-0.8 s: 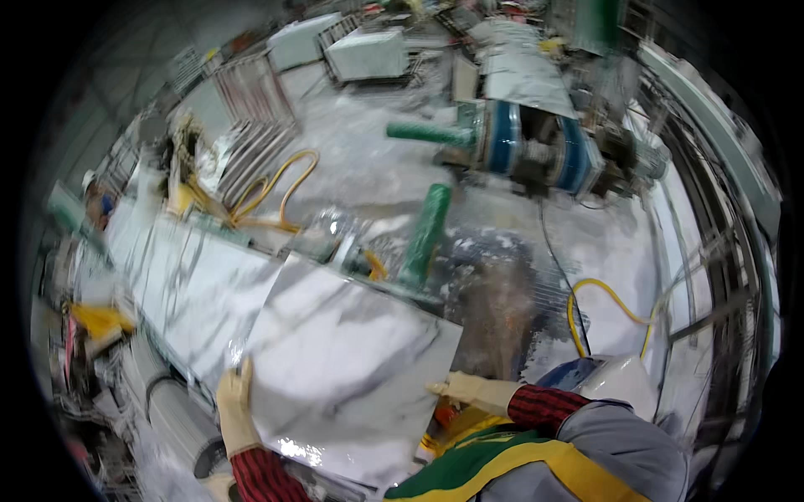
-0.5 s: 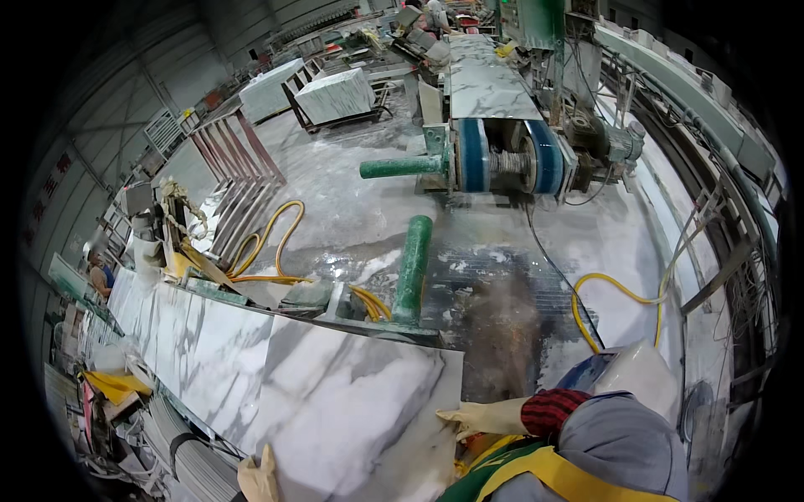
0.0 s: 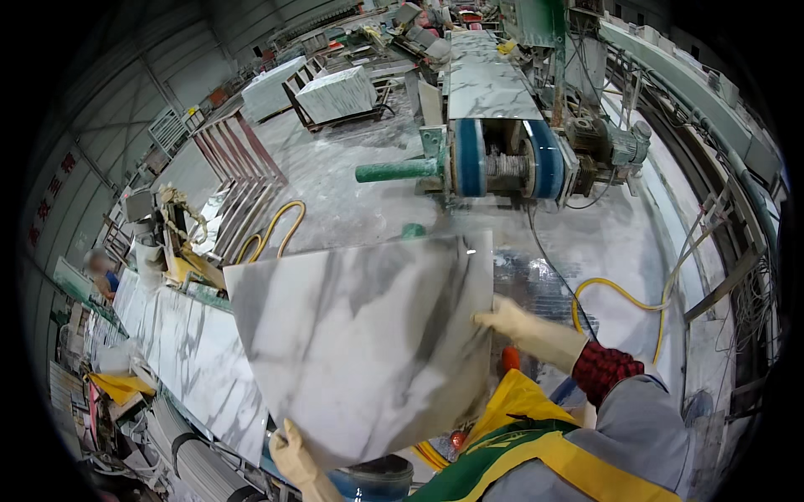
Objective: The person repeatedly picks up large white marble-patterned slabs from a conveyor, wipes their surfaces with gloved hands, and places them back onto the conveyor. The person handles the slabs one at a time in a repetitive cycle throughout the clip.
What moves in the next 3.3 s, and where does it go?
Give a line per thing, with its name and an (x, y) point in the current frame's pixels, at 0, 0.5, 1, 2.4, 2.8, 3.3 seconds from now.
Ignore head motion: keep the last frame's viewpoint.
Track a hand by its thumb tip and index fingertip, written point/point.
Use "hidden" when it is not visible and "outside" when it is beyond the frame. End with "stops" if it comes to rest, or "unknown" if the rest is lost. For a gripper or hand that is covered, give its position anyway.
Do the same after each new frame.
white marble slab with grey veins: (371, 341) (482, 243) (498, 204) (498, 161) (499, 159) (501, 155)
left hand: (285, 418)/(295, 440) (397, 282)/(403, 296) (428, 206)/(430, 225) (442, 175)/(439, 178) (443, 171)/(439, 174) (459, 156)/(453, 142)
right hand: (471, 319)/(470, 308) (535, 214)/(535, 216) (551, 193)/(558, 201) (559, 189)/(560, 198) (558, 186)/(559, 195) (558, 183)/(567, 185)

